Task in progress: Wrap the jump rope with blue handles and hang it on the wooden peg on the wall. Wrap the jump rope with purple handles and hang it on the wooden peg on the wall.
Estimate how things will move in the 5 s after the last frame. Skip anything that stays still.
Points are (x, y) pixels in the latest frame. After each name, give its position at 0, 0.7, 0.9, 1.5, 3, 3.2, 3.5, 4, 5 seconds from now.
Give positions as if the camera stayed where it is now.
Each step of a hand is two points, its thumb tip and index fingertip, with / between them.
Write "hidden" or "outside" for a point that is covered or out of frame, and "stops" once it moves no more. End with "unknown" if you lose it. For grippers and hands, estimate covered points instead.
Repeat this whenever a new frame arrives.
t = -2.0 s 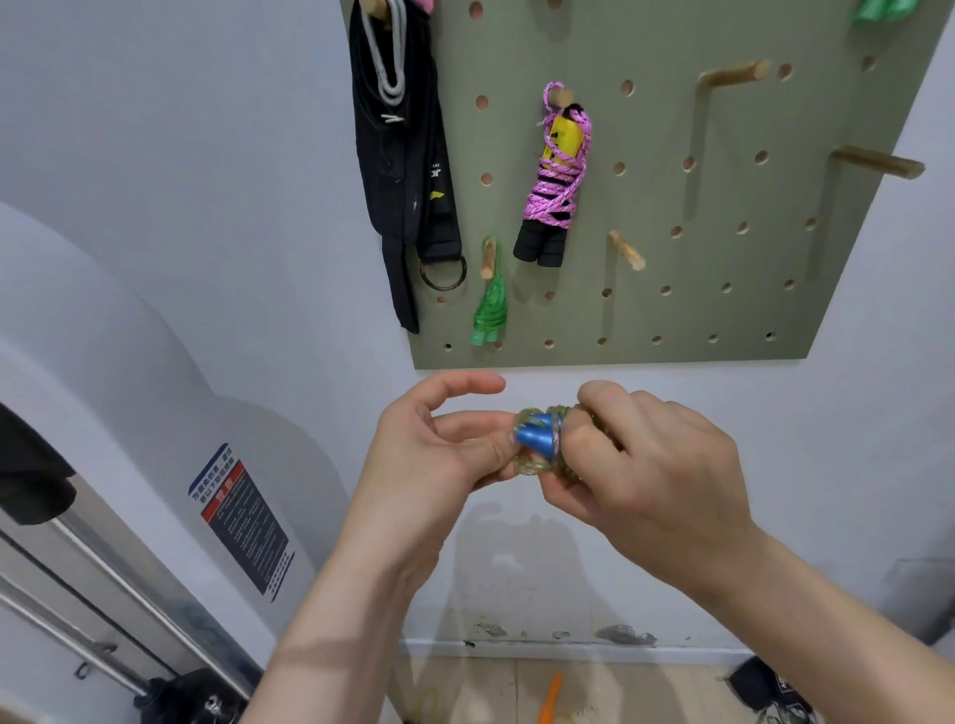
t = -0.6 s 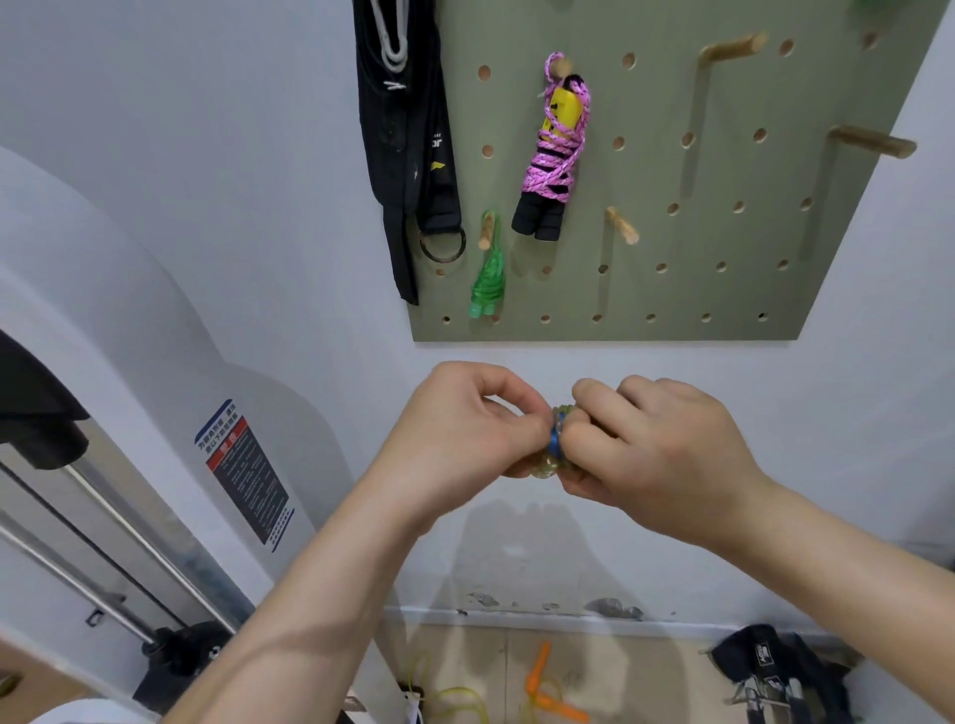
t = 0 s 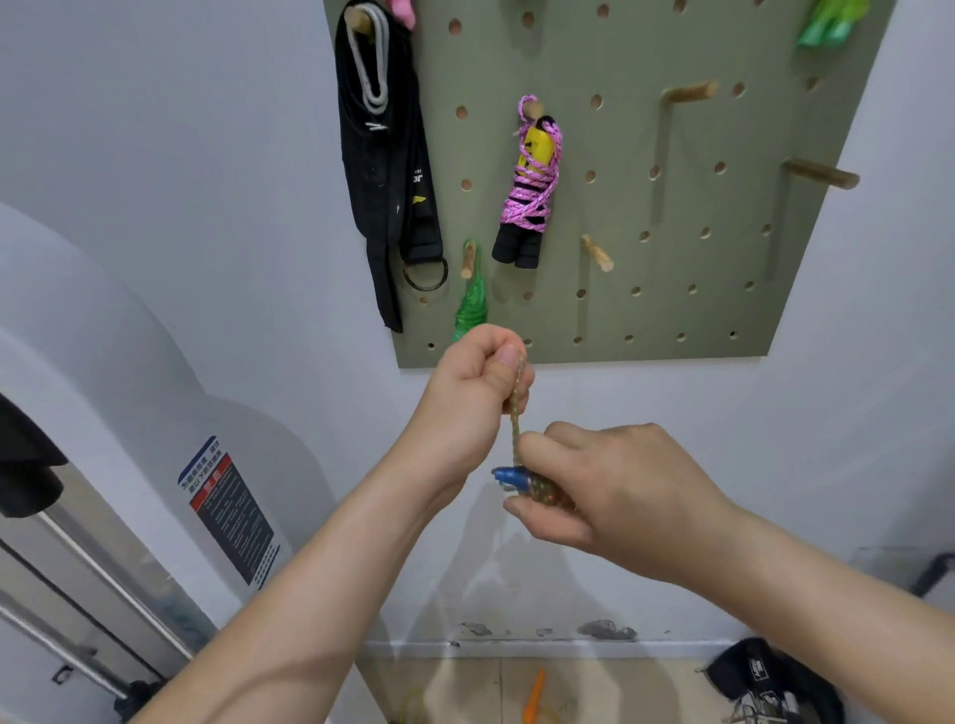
jump rope with blue handles: (534, 485) (506, 435) (545, 477) (663, 373) (760, 266) stops
left hand: (505, 353)/(519, 371) (514, 331)/(516, 343) (497, 306)/(499, 306) (725, 256)/(726, 263) (782, 193)/(800, 148) (777, 204)/(800, 148) (773, 243)/(777, 223) (759, 239)/(786, 238) (483, 669)/(501, 673)
right hand: (523, 502)/(552, 486) (507, 380)/(498, 396) (536, 356)/(525, 374) (754, 269)/(728, 288) (785, 205)/(786, 200) (789, 209)/(794, 212) (789, 227)/(777, 237) (808, 252)/(791, 244) (580, 710)/(564, 706)

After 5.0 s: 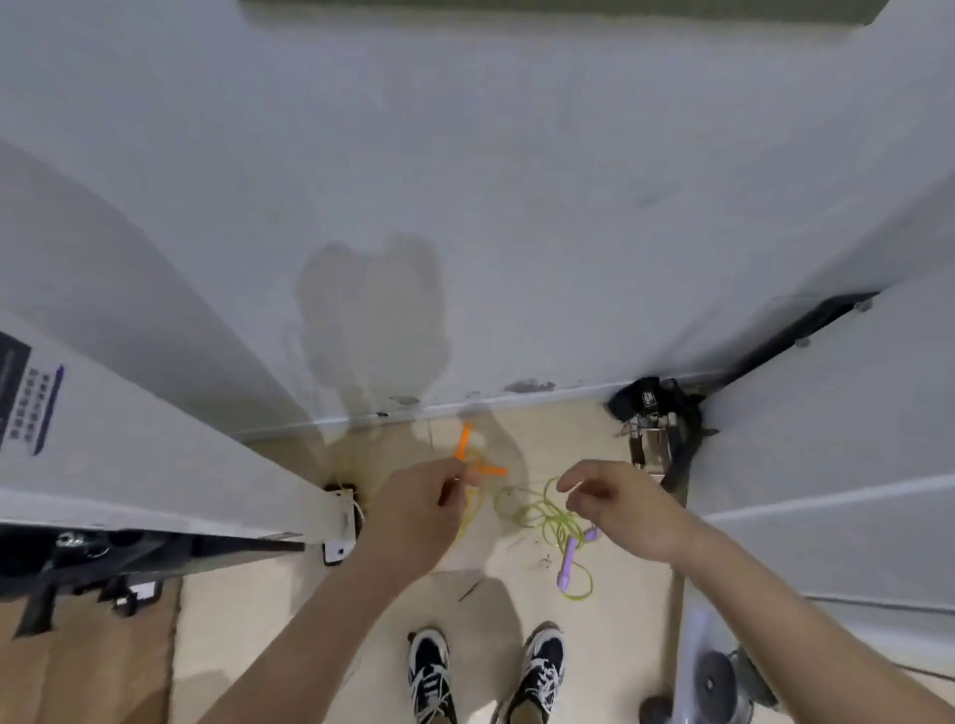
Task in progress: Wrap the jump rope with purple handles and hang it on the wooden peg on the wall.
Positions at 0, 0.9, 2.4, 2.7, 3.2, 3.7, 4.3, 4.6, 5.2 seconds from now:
green jump rope with purple handles: (561, 534) (561, 534) (789, 492) outside outside hidden hidden hidden hidden
left hand: (458, 477)/(486, 481) (530, 558)/(540, 545) (660, 435)/(683, 448) unknown
right hand: (575, 497)/(559, 497) (556, 615)/(552, 588) (929, 460)/(886, 509) outside/(790, 646) unknown

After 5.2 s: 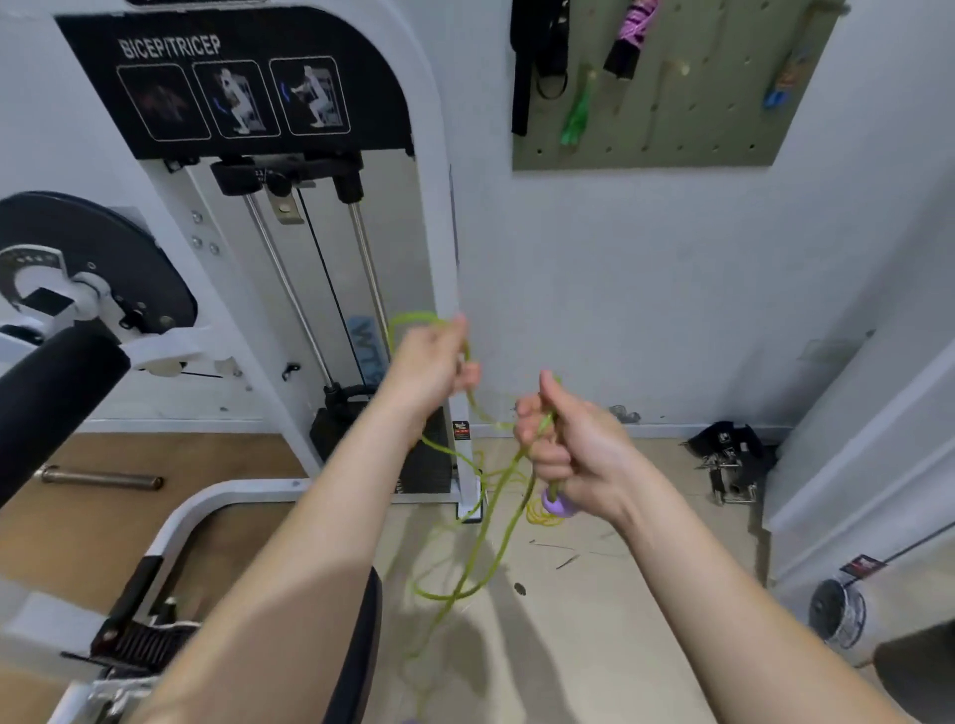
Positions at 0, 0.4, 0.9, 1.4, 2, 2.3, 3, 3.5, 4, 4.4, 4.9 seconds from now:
green jump rope with purple handles: (530, 478) (596, 436) (665, 373) (621, 522) (588, 496) (566, 485) (579, 453) (578, 450) (584, 458) (597, 434) (622, 424)
left hand: (458, 307)/(470, 335) (515, 443)/(524, 469) (565, 483)/(572, 508) (519, 249)/(541, 252) (624, 482)/(611, 487) (585, 406)/(590, 435) (558, 365)/(560, 415) (560, 356)/(570, 371) (591, 345)/(580, 374) (581, 342)/(560, 407) (583, 300)/(552, 353)
right hand: (538, 380)/(522, 419) (577, 277)/(559, 286) (734, 231)/(682, 232) (629, 393)/(589, 435) (612, 348)/(608, 342) (560, 348)/(543, 389) (556, 410)/(538, 390) (562, 434)/(540, 442) (564, 475)/(535, 482) (582, 465)/(607, 491) unknown

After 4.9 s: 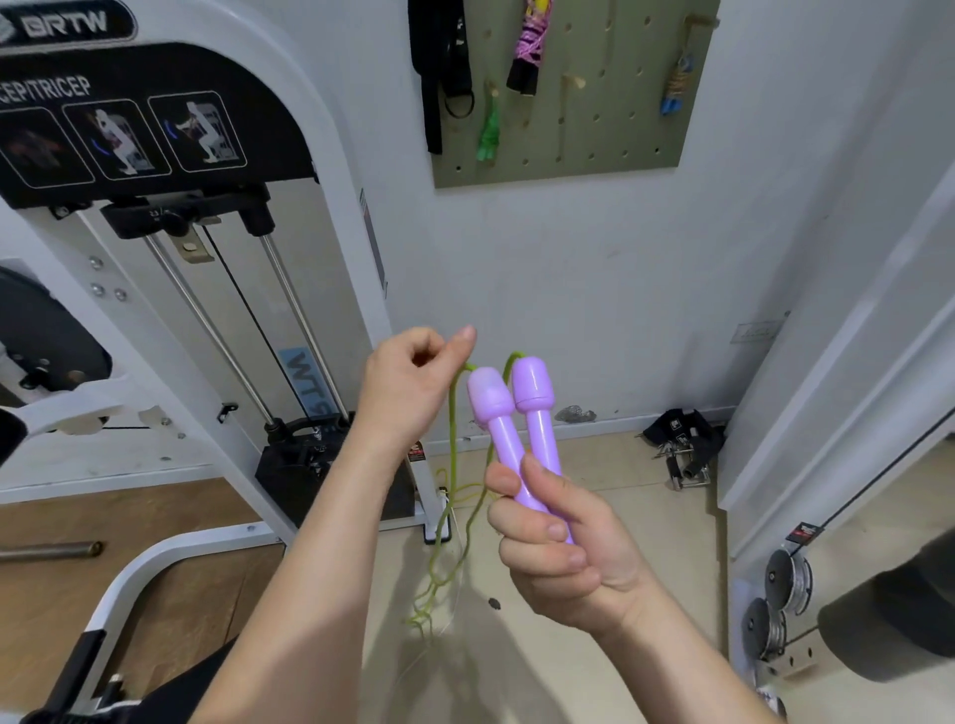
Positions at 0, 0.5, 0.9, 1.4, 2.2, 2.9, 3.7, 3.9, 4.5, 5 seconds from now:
green jump rope with purple handles: (522, 440) (533, 428) (571, 404) (546, 447) (506, 505) (508, 303) (494, 394) (465, 418) (463, 419) (457, 379)
left hand: (470, 321)/(450, 376) (506, 358)/(517, 398) (513, 424)/(531, 407) (526, 440)/(514, 434) (529, 439)/(517, 466) (496, 367)/(494, 370) (464, 393)/(457, 394) (468, 407)/(462, 403) (492, 374)/(473, 381) (471, 347)/(461, 349)

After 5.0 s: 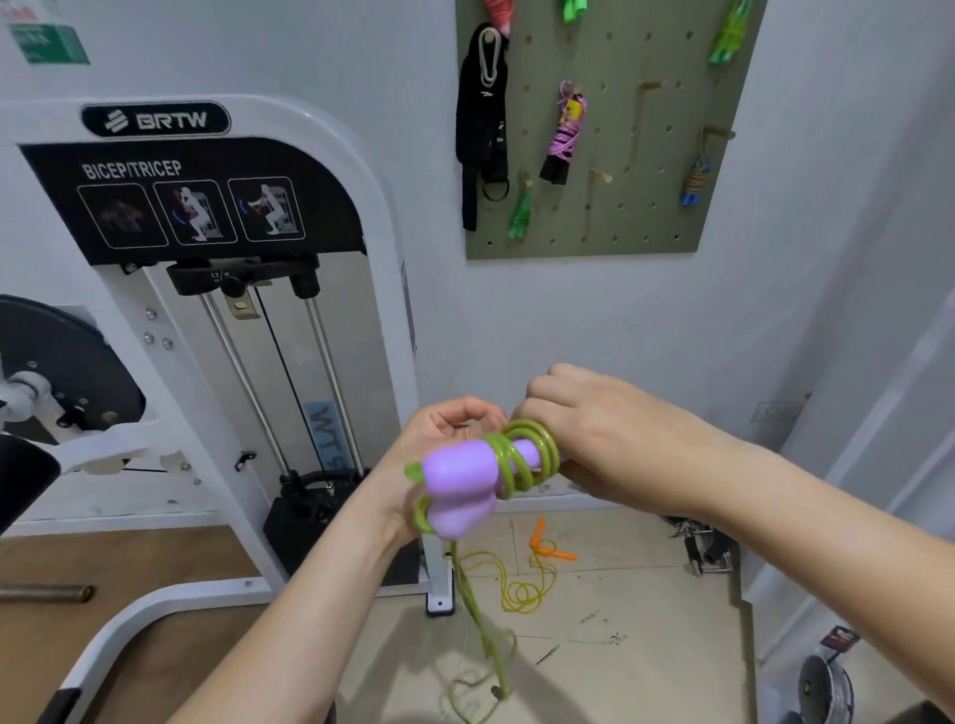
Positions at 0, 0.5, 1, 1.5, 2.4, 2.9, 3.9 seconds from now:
green jump rope with purple handles: (504, 466) (511, 412) (499, 447) (525, 507) (490, 542) (496, 494) (478, 504)
left hand: (520, 436)/(508, 436) (507, 466)/(501, 482) (461, 519)/(481, 496) (530, 519)/(517, 477) (530, 491)/(522, 498) (525, 437)/(514, 472) (505, 438)/(497, 431)
right hand: (544, 442)/(536, 444) (513, 456)/(544, 461) (541, 471)/(528, 468) (549, 516)/(569, 503) (535, 520)/(548, 517) (528, 478)/(563, 473) (530, 488)/(530, 488)

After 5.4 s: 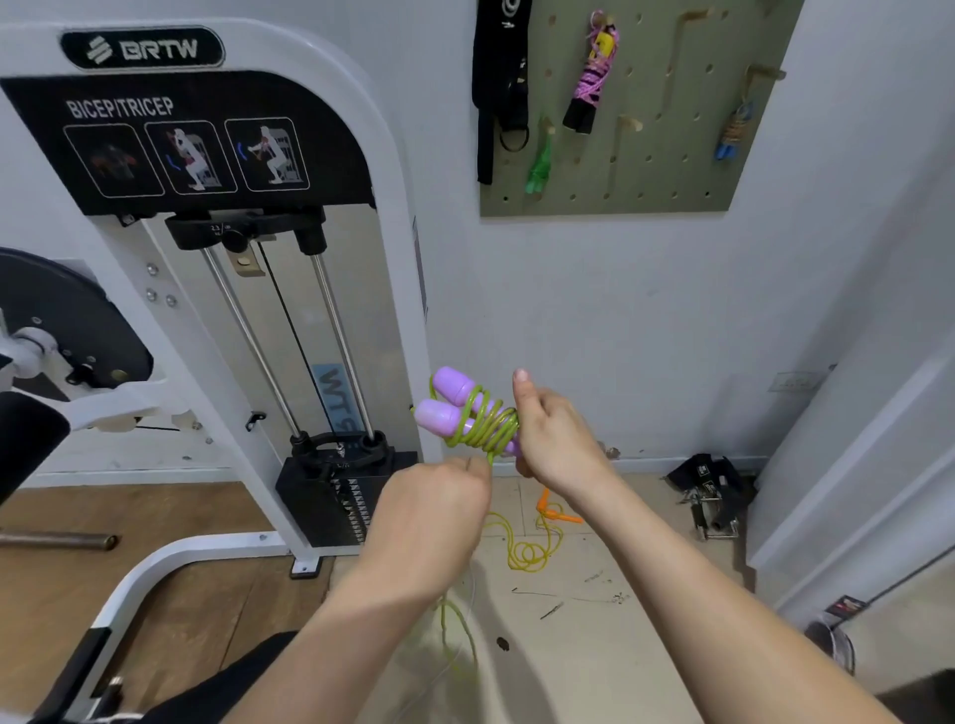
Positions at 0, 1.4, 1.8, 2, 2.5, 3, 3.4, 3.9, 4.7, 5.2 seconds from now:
green jump rope with purple handles: (483, 421) (497, 452) (538, 392) (554, 369) (533, 414) (535, 459) (554, 469) (525, 424) (537, 426) (608, 379)
left hand: (455, 533)/(463, 507) (512, 402)/(496, 432) unknown
right hand: (514, 361)/(514, 431) (554, 358)/(562, 406) unknown

